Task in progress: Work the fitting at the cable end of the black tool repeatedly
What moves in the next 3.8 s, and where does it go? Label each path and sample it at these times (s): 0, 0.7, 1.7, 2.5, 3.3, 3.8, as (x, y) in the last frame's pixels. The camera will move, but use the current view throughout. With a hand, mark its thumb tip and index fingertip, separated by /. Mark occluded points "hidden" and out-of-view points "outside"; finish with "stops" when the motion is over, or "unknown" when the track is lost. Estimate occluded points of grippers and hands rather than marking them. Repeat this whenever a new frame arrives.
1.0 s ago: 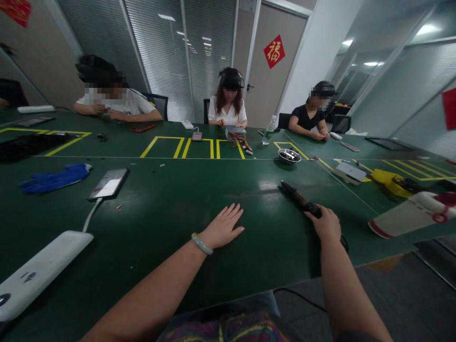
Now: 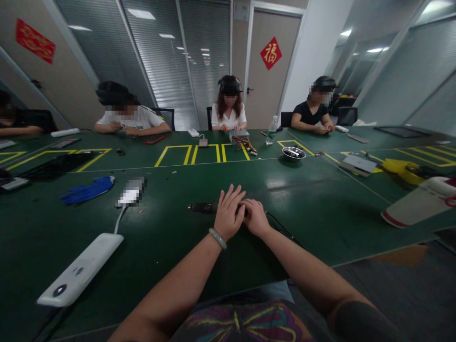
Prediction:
left hand: (242, 207)/(246, 194) (242, 218)/(245, 206) (251, 216)/(251, 212) stops
right hand: (240, 213)/(236, 204) (282, 235)/(279, 224) (261, 204)/(259, 204) (258, 215)/(258, 216) (257, 216)/(258, 219) (257, 213)/(255, 213)

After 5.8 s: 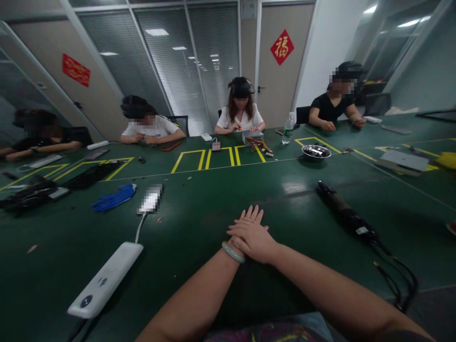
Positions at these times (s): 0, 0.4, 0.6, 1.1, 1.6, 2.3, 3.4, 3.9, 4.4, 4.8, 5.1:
black corded electric screwdriver: (343, 210) (343, 210) (343, 210) (339, 204) (277, 201) (225, 217) (231, 215) stops

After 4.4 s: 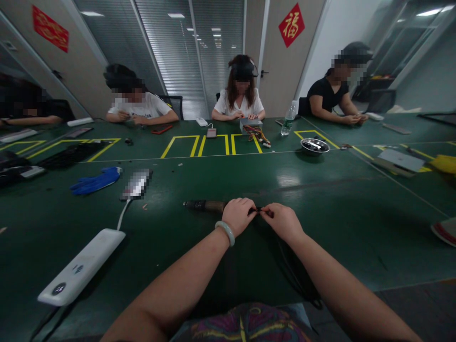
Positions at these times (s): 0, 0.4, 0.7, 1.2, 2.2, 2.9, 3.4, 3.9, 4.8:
black corded electric screwdriver: (219, 206) (220, 206) (220, 207) (234, 201) (321, 204) (321, 204) (321, 204) (321, 199) (238, 206)
left hand: (256, 213)/(254, 210) (256, 213)/(254, 210) (255, 213)/(257, 205) (254, 218)/(262, 215) (255, 221)/(254, 204) (247, 224)/(255, 206) (253, 223)/(255, 205) (255, 222)/(255, 205) (257, 217)/(262, 201)
right hand: (263, 213)/(262, 212) (263, 212)/(260, 210) (261, 211)/(260, 209) (275, 201)/(276, 201) (289, 212)/(292, 198) (226, 229)/(218, 221) (244, 212)/(240, 201) (320, 207)/(334, 201) (261, 214)/(258, 203)

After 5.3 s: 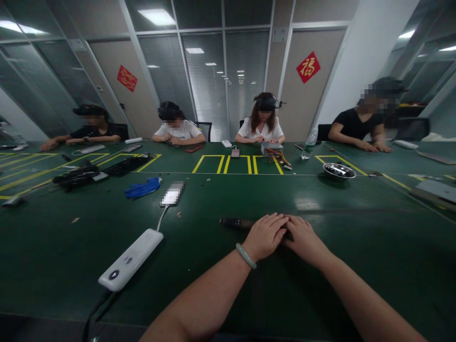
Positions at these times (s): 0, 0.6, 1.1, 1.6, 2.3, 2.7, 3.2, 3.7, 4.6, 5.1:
black corded electric screwdriver: (253, 226) (258, 226) (252, 225) (254, 225) (254, 225) (253, 224) (253, 225) (252, 224) (260, 222) (315, 229)
left hand: (285, 231)/(289, 219) (287, 239)/(290, 227) (282, 236)/(285, 228) (285, 235)/(287, 230) (287, 234)/(287, 231) (287, 234)/(286, 234) (287, 233)/(285, 232) (287, 234)/(285, 233) (282, 233)/(291, 230) (281, 234)/(284, 222)
right hand: (285, 236)/(280, 223) (302, 249)/(303, 251) (297, 234)/(296, 233) (297, 237)/(296, 239) (297, 238)/(297, 240) (296, 238)/(296, 241) (294, 236)/(294, 238) (295, 235)/(294, 236) (303, 226)/(302, 225) unknown

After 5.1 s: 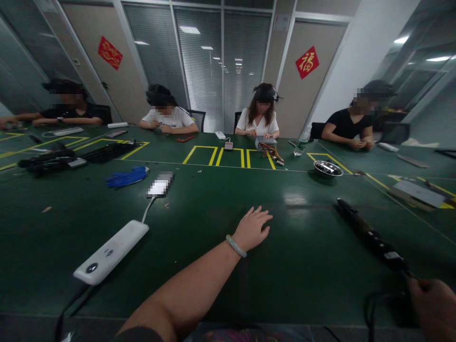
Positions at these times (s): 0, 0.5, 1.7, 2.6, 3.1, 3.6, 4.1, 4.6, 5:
black corded electric screwdriver: (302, 224) (378, 236) (378, 236) (345, 217) (248, 221) (247, 222) (247, 221) (234, 219) (233, 217)
left hand: (270, 228)/(274, 217) (270, 232)/(268, 216) (268, 232)/(268, 216) (269, 227)/(268, 212) (266, 216)/(270, 200) (269, 220)/(277, 209) (278, 233)/(278, 228) (265, 226)/(264, 223) (267, 226)/(265, 222)

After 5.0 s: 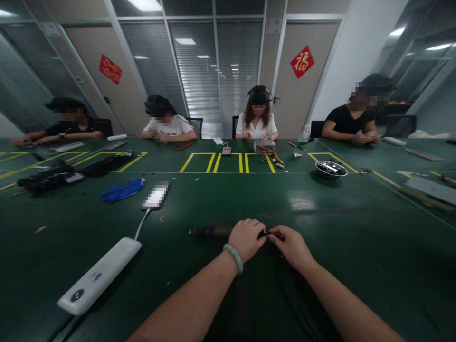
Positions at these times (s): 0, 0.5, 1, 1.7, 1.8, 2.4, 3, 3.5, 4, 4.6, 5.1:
black corded electric screwdriver: (227, 232) (228, 233) (227, 232) (227, 232) (227, 232) (228, 233) (228, 233) (226, 233) (226, 234) (229, 239) (248, 231)
left hand: (267, 237)/(264, 233) (269, 236)/(266, 233) (268, 237)/(265, 234) (267, 236)/(265, 234) (267, 236)/(265, 234) (267, 236)/(265, 233) (267, 237)/(265, 234) (267, 237)/(265, 235) (266, 236)/(265, 235) (269, 237)/(274, 227) (266, 239)/(275, 231)
right hand: (271, 236)/(269, 236) (275, 235)/(273, 234) (276, 238)/(272, 237) (275, 238)/(273, 239) (276, 238)/(274, 239) (276, 238)/(275, 241) (275, 237)/(273, 240) (274, 236)/(273, 239) (273, 240)/(268, 235) (273, 235)/(270, 230) (294, 229)/(294, 227)

